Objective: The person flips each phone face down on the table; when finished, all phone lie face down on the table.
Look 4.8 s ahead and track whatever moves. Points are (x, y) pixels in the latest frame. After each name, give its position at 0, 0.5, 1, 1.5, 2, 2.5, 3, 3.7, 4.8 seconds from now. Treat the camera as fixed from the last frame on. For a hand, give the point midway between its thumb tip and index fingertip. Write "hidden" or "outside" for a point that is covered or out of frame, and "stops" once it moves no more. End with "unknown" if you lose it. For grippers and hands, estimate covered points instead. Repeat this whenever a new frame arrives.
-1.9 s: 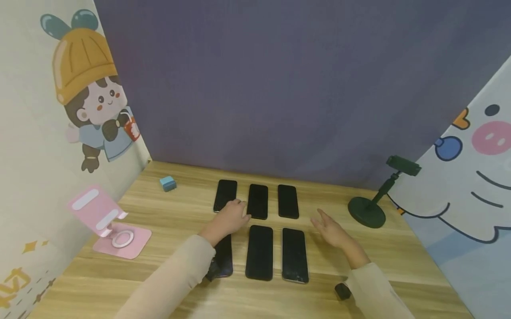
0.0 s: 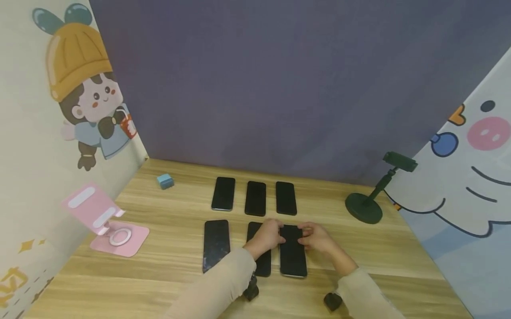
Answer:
white phone: (293, 251) (294, 246) (297, 243) (298, 242) (296, 240) (294, 245) stops
left hand: (287, 236) (293, 233) (298, 227) (300, 224) (297, 222) (290, 230) (287, 232) (264, 223) (252, 232)
right hand: (301, 237) (304, 226) (305, 222) (303, 221) (297, 226) (299, 233) (299, 234) (284, 228) (265, 231)

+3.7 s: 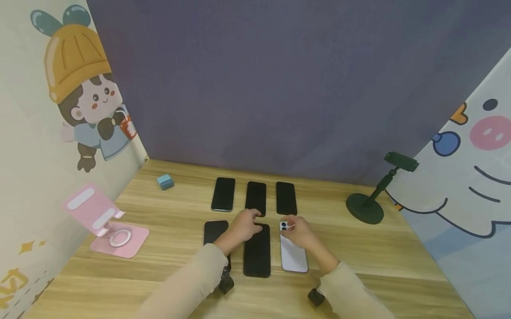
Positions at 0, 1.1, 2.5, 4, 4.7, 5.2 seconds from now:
large black phone: (257, 251) (257, 247) (264, 240) (256, 242) stops
left hand: (264, 224) (252, 233) (265, 222) (253, 226) (252, 230) (227, 221)
right hand: (284, 229) (265, 232) (271, 219) (263, 230) (262, 231) (243, 224)

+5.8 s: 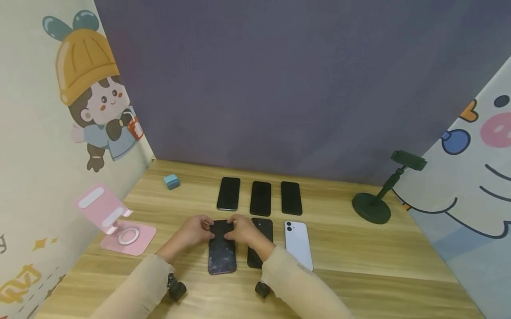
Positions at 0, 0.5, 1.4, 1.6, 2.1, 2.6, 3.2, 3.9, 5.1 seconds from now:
pink phone: (222, 247) (219, 244) (222, 238) (223, 238) (226, 236) (223, 235) (219, 237) (218, 241) (218, 242)
left hand: (213, 233) (215, 230) (223, 224) (225, 221) (227, 216) (223, 214) (220, 216) (215, 225) (222, 204)
right hand: (227, 232) (227, 230) (233, 218) (232, 217) (230, 214) (227, 214) (226, 223) (228, 227) (233, 203)

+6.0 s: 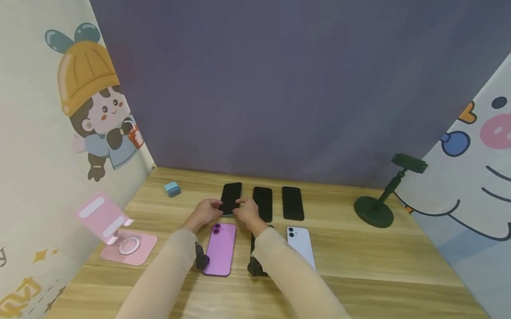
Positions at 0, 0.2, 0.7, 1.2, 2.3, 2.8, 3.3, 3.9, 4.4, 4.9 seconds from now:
left hand: (223, 210) (225, 208) (232, 204) (234, 200) (224, 199) (221, 207) (221, 208) (239, 200) (256, 211) (256, 212)
right hand: (235, 208) (237, 204) (238, 199) (238, 197) (232, 206) (235, 209) (234, 209) (253, 205) (267, 211) (267, 211)

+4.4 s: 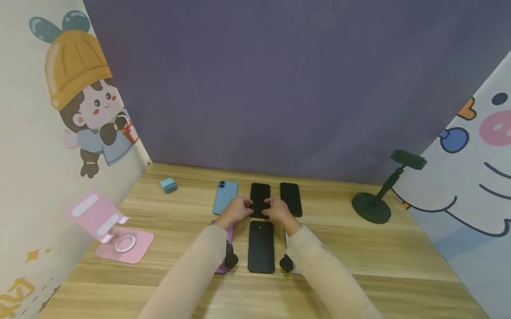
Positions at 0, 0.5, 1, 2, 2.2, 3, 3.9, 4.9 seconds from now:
left hand: (254, 209) (254, 209) (257, 209) (265, 200) (263, 199) (260, 197) (256, 207) (288, 207)
right hand: (265, 208) (265, 208) (270, 204) (269, 195) (268, 196) (265, 204) (266, 207) (299, 209)

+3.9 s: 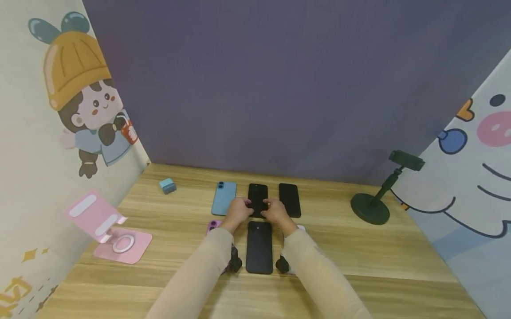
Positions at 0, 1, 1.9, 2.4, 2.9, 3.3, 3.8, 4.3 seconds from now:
left hand: (254, 207) (287, 208) (287, 209) (293, 206) (294, 201) (294, 199) (292, 197) (287, 206)
right hand: (264, 208) (298, 209) (300, 205) (301, 200) (299, 198) (298, 198) (295, 203) (296, 210)

